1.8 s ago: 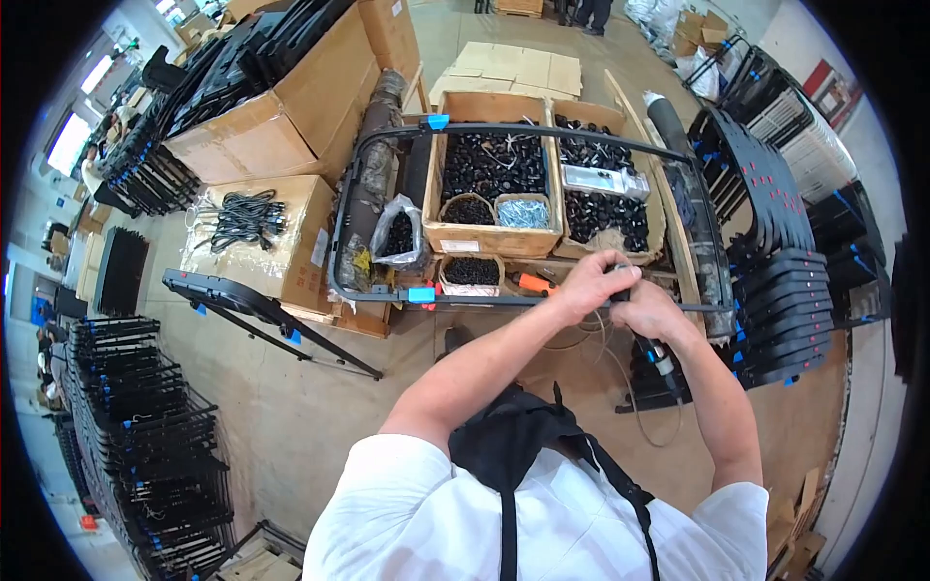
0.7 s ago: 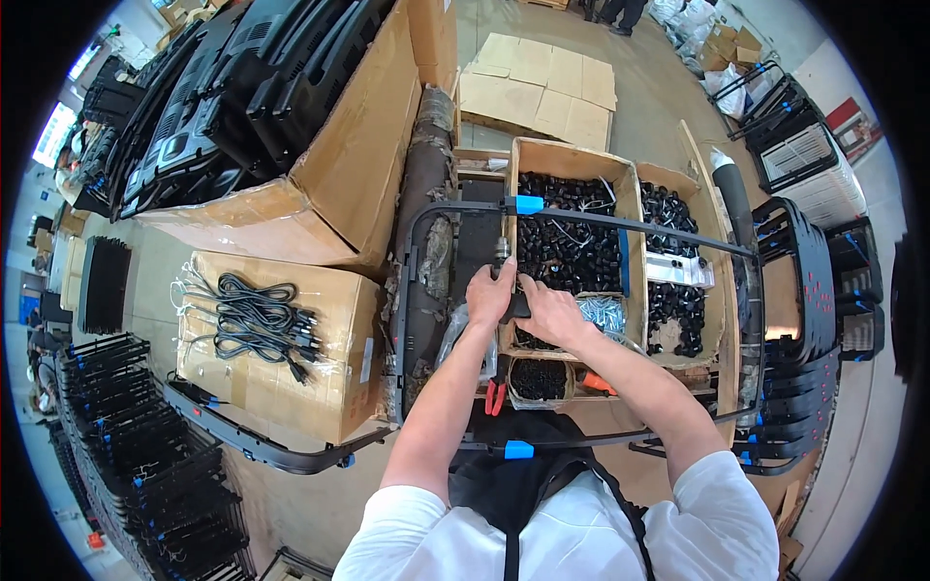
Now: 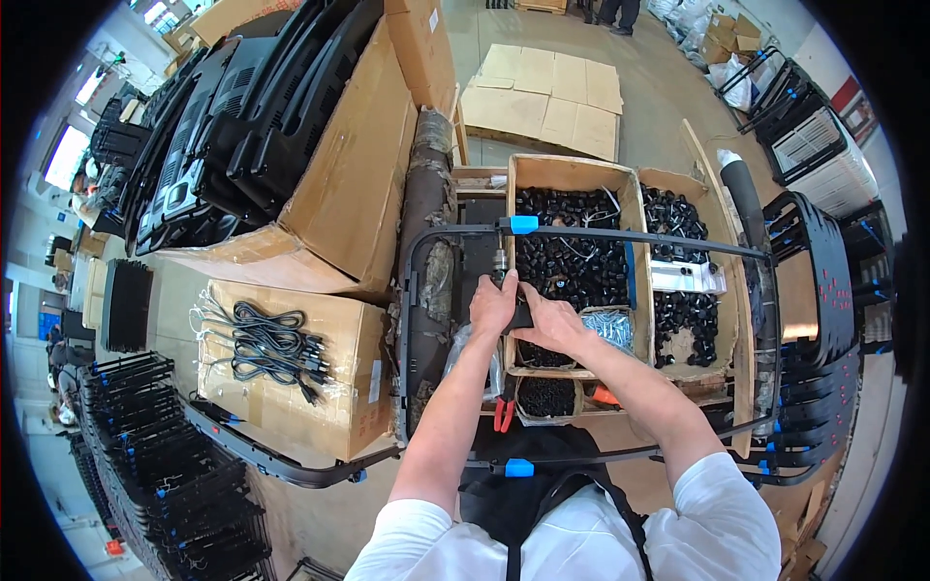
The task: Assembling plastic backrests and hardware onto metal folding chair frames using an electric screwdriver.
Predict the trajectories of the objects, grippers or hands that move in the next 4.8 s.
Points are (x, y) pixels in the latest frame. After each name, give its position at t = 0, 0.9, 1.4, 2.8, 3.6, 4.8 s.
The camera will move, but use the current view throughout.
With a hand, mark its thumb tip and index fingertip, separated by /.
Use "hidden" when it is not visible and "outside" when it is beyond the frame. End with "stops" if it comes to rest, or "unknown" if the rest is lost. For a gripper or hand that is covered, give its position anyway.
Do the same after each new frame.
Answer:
black pneumatic drill: (507, 295) (505, 302) (526, 308) (526, 295) (530, 374) (493, 496)
left hand: (513, 271)/(489, 283) (514, 287)/(486, 296) (534, 291)/(507, 302) (537, 281)/(505, 287) (537, 365)/(520, 367) (499, 489)/(496, 493)
right hand: (517, 335)/(528, 284) (515, 341)/(519, 309) (540, 342)/(546, 308) (539, 332)/(539, 303) (546, 423)/(547, 384) unknown

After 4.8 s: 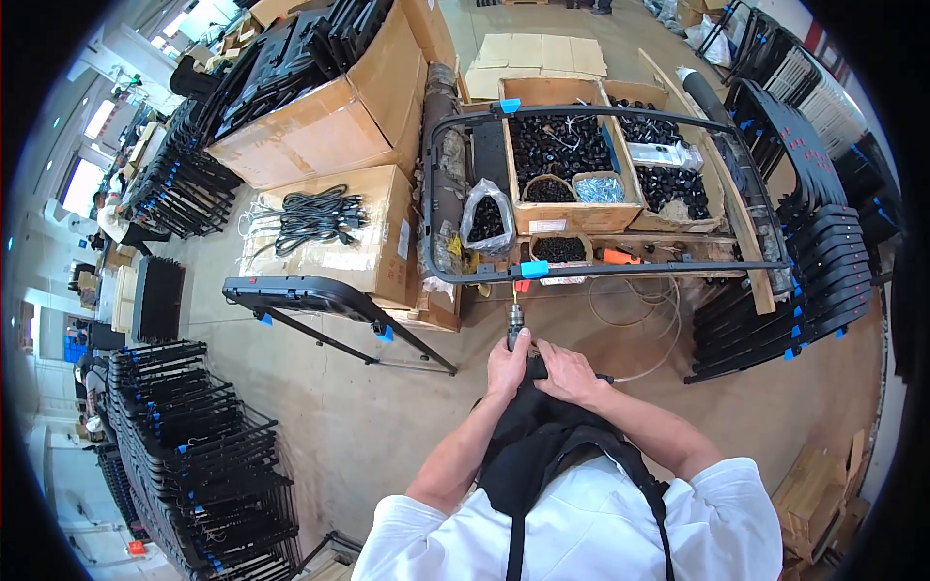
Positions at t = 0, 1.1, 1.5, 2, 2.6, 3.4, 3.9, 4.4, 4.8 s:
black pneumatic drill: (520, 346) (519, 331) (516, 337) (524, 347) (533, 341) (533, 332) (533, 342) (559, 370) (691, 310)
left hand: (525, 330)/(524, 347) (525, 316)/(519, 331) (521, 324)/(518, 335) (530, 334)/(530, 348) (539, 325)/(535, 340) (542, 316)/(535, 329) (540, 330)/(537, 342) (559, 364)/(548, 369) (665, 226)/(663, 226)

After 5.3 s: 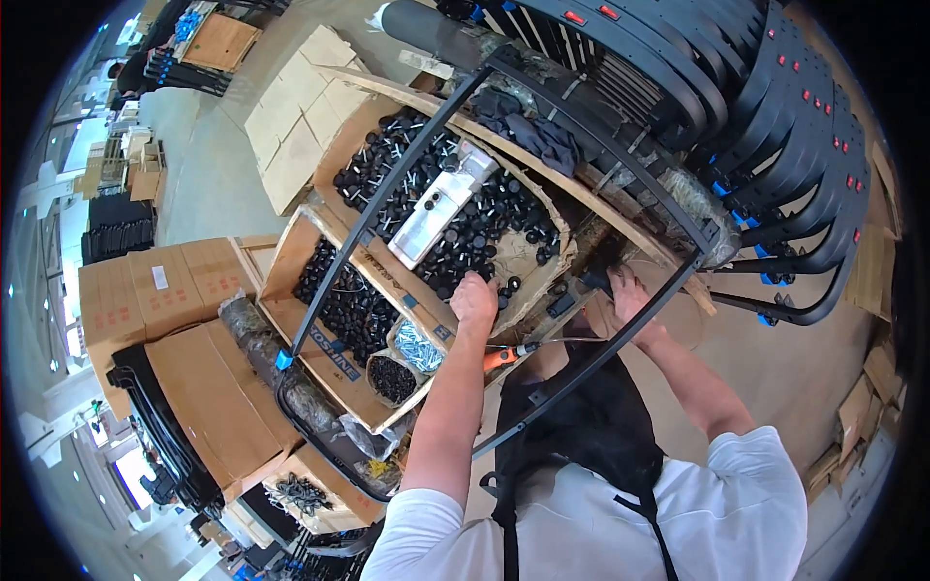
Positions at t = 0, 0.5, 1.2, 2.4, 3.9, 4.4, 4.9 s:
black round threaded foot: hidden (495, 274) (479, 196) (483, 61) (473, 65) (466, 65) (463, 69)
black round threaded foot: hidden hidden (511, 268) (673, 287) (704, 265) (703, 261) (707, 269)
left hand: (498, 281)/(477, 284) (503, 282)/(487, 271) (474, 203)/(478, 187) (474, 71)/(478, 58) (474, 64)/(475, 54) stops
right hand: (616, 301)/(615, 267) (519, 281)/(523, 281) (516, 281)/(512, 269) (674, 301)/(670, 282) (699, 272)/(708, 257) (701, 271)/(728, 265) (718, 287)/(723, 286)

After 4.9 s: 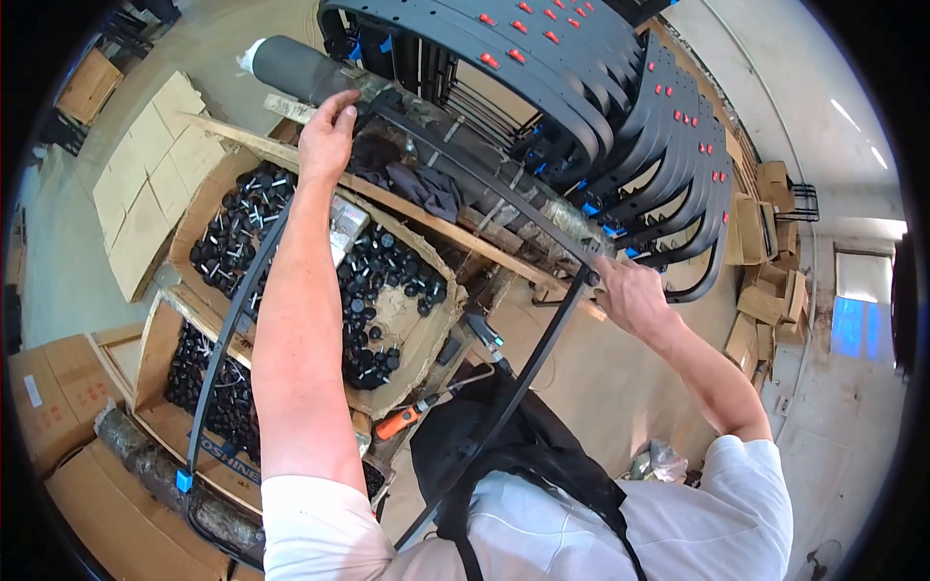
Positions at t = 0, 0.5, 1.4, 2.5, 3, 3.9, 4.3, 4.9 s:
black metal tube frame with blue clips: (381, 331) (381, 331) (366, 347) (363, 360) (340, 380) (338, 384) (349, 383) (337, 402)
black knob with silver bolt: hidden hidden hidden hidden hidden (236, 231) (211, 295) (317, 494)
black knob with silver bolt: hidden hidden hidden hidden hidden hidden (213, 279) (311, 473)
left hand: (355, 106)/(356, 92) (355, 116)/(350, 88) (272, 118)/(245, 117) (273, 175)/(274, 162) (238, 247)/(241, 234) (230, 229)/(233, 221) (193, 307)/(198, 286) (305, 504)/(303, 482)
right hand: (607, 290)/(611, 288) (580, 284)/(599, 271) (575, 278)/(596, 280) (425, 135)/(427, 123) (355, 103)/(385, 92) (354, 102)/(390, 97) (356, 105)/(389, 93) (339, 102)/(373, 86)

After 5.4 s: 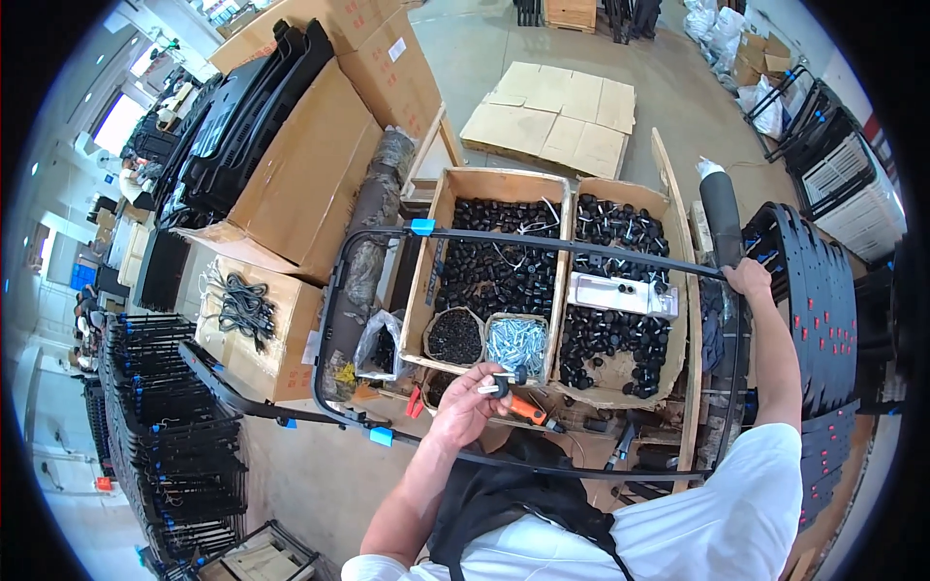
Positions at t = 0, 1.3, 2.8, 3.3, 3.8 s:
black metal tube frame with blue clips: (530, 353) (513, 349) (516, 348) (506, 346) (494, 350)
black knob with silver bolt: (498, 385) (536, 434) (553, 468) (552, 464) (544, 465)
black knob with silver bolt: (519, 375) (585, 235) (572, 225) (580, 226) (573, 220)
left hand: (487, 379)/(500, 370) (535, 432)/(548, 420) (534, 487)/(549, 473) (536, 479)/(549, 469) (549, 476)/(554, 456)
right hand: (731, 261)/(743, 273) (596, 238)/(582, 228) (574, 221)/(576, 215) (570, 219)/(594, 221) (568, 215)/(594, 215)

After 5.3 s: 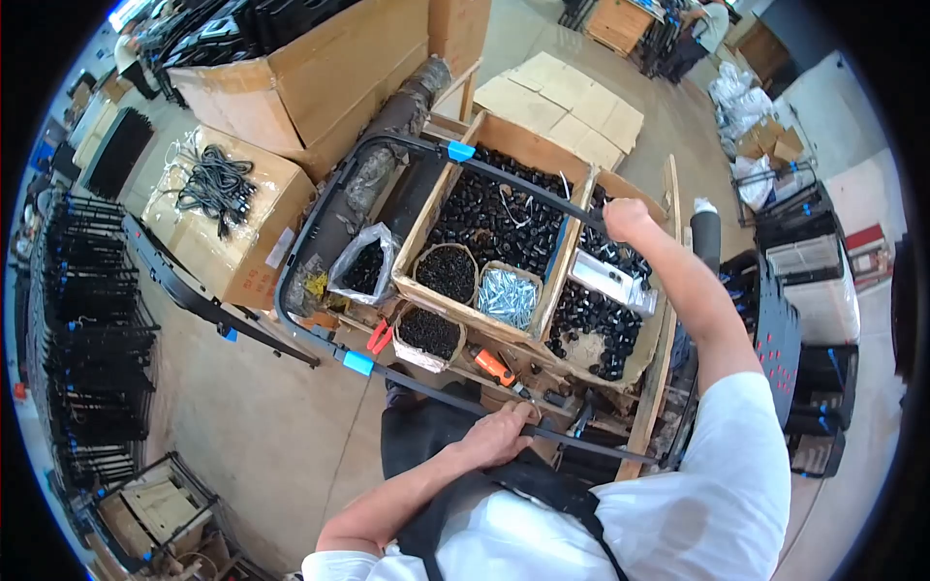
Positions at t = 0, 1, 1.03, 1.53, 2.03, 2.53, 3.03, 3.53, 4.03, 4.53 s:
black metal tube frame with blue clips: (487, 298) (478, 277) (472, 275) (506, 291) (505, 291) (500, 295) (492, 291) (492, 286) (484, 282) (484, 282)
bundled black power cord: hidden (204, 205) (201, 207) (229, 178) (173, 184) (421, 355) (428, 357) (435, 357) (449, 342) (443, 352)
left hand: (530, 438)/(536, 419) (214, 207)/(214, 212) (205, 210)/(205, 216) (222, 164)/(226, 169) (168, 179)/(189, 168) (406, 371)/(409, 358) (417, 379)/(407, 367) (424, 378)/(416, 366) (428, 365)/(422, 369) (406, 370)/(401, 397)
right hand: (618, 221)/(621, 220) (531, 427)/(542, 422) (528, 431)/(539, 426) (543, 454)/(565, 444) (556, 449)/(560, 440) (559, 448)/(564, 448) (544, 427)/(550, 421) (535, 429)/(553, 418) (517, 296)/(492, 297) (547, 272)/(535, 273)

